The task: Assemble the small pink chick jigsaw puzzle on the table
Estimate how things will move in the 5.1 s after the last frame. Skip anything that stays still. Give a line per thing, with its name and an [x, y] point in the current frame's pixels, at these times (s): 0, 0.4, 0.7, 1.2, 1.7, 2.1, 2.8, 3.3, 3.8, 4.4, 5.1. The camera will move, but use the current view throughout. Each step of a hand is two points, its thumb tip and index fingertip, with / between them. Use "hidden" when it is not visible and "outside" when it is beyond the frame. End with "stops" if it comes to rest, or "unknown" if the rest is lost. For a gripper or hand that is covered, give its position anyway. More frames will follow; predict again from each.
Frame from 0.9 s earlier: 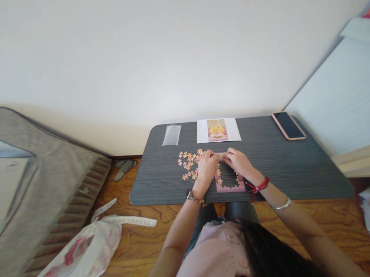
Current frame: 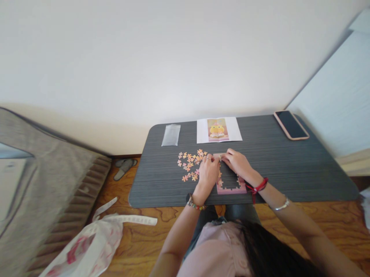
left hand: [218, 163]/[219, 161] [219, 163]/[220, 162] [219, 163]/[220, 161] [217, 166]/[220, 161] [213, 168]/[212, 158] [217, 171]/[215, 159] [187, 184]/[188, 186] [179, 183]/[181, 181] [183, 181]/[185, 181] [198, 163]/[198, 162] [200, 160]/[199, 160]
right hand: [223, 159]/[223, 160] [224, 159]/[224, 161] [224, 159]/[225, 161] [227, 163]/[222, 161] [241, 164]/[239, 153] [240, 168]/[236, 157] [223, 176]/[219, 175] [215, 177]/[214, 177] [208, 160]/[205, 157] [204, 155]/[205, 155] [202, 155]/[205, 155]

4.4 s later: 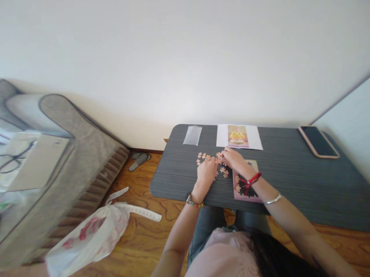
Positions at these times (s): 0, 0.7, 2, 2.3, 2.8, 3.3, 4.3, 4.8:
pinkish beige jigsaw piece: [221, 158] [221, 157] [223, 161] [236, 168] [247, 174] [252, 176] [252, 165] [251, 164]
left hand: [216, 165]/[216, 164] [218, 162]/[216, 162] [220, 166]/[220, 162] [232, 170]/[233, 169] [242, 172]/[241, 175] [247, 171]/[248, 176] [248, 166]/[246, 167] [247, 164]/[245, 166]
right hand: [222, 158]/[222, 159] [221, 158]/[223, 158] [225, 164]/[226, 162] [238, 170]/[238, 169] [248, 177]/[246, 175] [253, 177]/[251, 178] [252, 165]/[251, 167] [251, 165]/[249, 167]

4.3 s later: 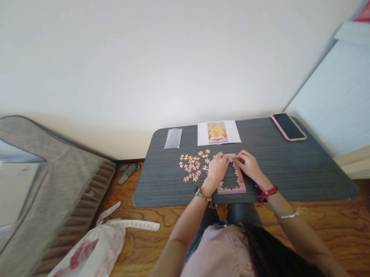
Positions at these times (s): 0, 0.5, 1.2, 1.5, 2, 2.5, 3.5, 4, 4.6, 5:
left hand: [229, 161]/[228, 161] [228, 159]/[227, 161] [228, 161]/[228, 162] [227, 163]/[228, 162] [216, 171]/[215, 168] [216, 173]/[216, 164] [190, 182]/[190, 175] [192, 183]/[194, 177] [197, 177]/[198, 172] [198, 175]/[200, 169]
right hand: [233, 159]/[233, 161] [233, 159]/[232, 161] [233, 160]/[230, 160] [235, 162]/[231, 161] [237, 164]/[232, 160] [238, 167]/[235, 159] [227, 184]/[223, 181] [214, 177]/[213, 174] [210, 175]/[210, 173] [207, 170]/[208, 167]

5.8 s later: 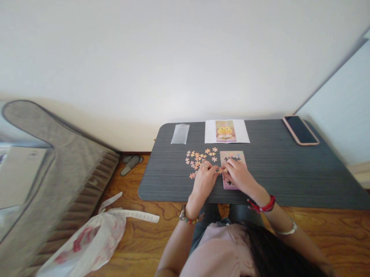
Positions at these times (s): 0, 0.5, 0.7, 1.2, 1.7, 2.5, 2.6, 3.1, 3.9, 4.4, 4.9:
orange-yellow jigsaw piece: [220, 171] [228, 169] [230, 169] [230, 165] [233, 164] [234, 166] [233, 167] [234, 167] [231, 166] [215, 175] [215, 175]
left hand: [216, 172]/[219, 170] [225, 171]/[227, 168] [226, 171]/[228, 168] [227, 168]/[227, 165] [229, 169]/[228, 163] [229, 168]/[230, 166] [229, 167]/[229, 166] [232, 171]/[231, 166] [228, 170]/[229, 165] [208, 171]/[208, 166] [186, 171]/[188, 167]
right hand: [222, 172]/[222, 170] [232, 172]/[230, 170] [234, 171]/[232, 170] [235, 166]/[232, 165] [236, 163]/[236, 166] [236, 165]/[236, 168] [235, 166]/[235, 169] [238, 166]/[237, 169] [234, 168]/[232, 170] [215, 168]/[216, 171] [214, 169]/[214, 172]

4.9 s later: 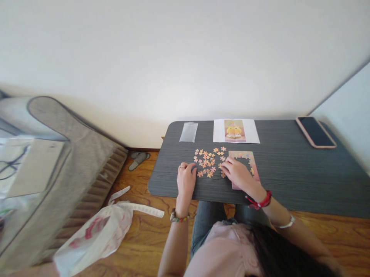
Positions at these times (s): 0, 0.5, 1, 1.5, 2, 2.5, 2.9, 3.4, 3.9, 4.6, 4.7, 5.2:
pink patterned jigsaw piece: [200, 162] [200, 162] [200, 163] [222, 161] [237, 163] [240, 164] [240, 159] stops
left hand: [194, 168]/[196, 165] [200, 165]/[200, 163] [200, 166]/[200, 164] [217, 167]/[215, 162] [234, 167]/[236, 168] [236, 167]/[238, 169] [234, 162]/[236, 160] [232, 160]/[233, 159] [232, 161]/[233, 161] [233, 163]/[234, 163] stops
right hand: [223, 168]/[222, 171] [224, 175]/[221, 178] [215, 169]/[213, 169] [221, 160]/[222, 164] [241, 160]/[238, 163] [247, 166]/[242, 166] [245, 161]/[242, 162] [241, 159]/[239, 160] [240, 159]/[238, 160] [241, 160]/[238, 160] [241, 160]/[238, 161] [244, 160]/[239, 159]

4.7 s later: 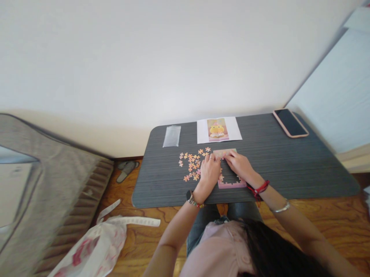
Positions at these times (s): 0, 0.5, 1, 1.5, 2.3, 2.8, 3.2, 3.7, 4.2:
bright pink jigsaw piece: hidden hidden [199, 171] [199, 171] [201, 169] [223, 162] [226, 156] stops
left hand: [219, 164]/[220, 162] [218, 164]/[220, 162] [186, 169]/[187, 164] [191, 175]/[191, 170] [198, 171]/[201, 167] [221, 164]/[222, 162] [224, 157]/[224, 158] stops
right hand: [226, 159]/[223, 159] [229, 159]/[224, 158] [233, 167]/[229, 168] [210, 171]/[208, 170] [203, 170]/[205, 169] [226, 164]/[226, 162] [228, 159]/[228, 157] stops

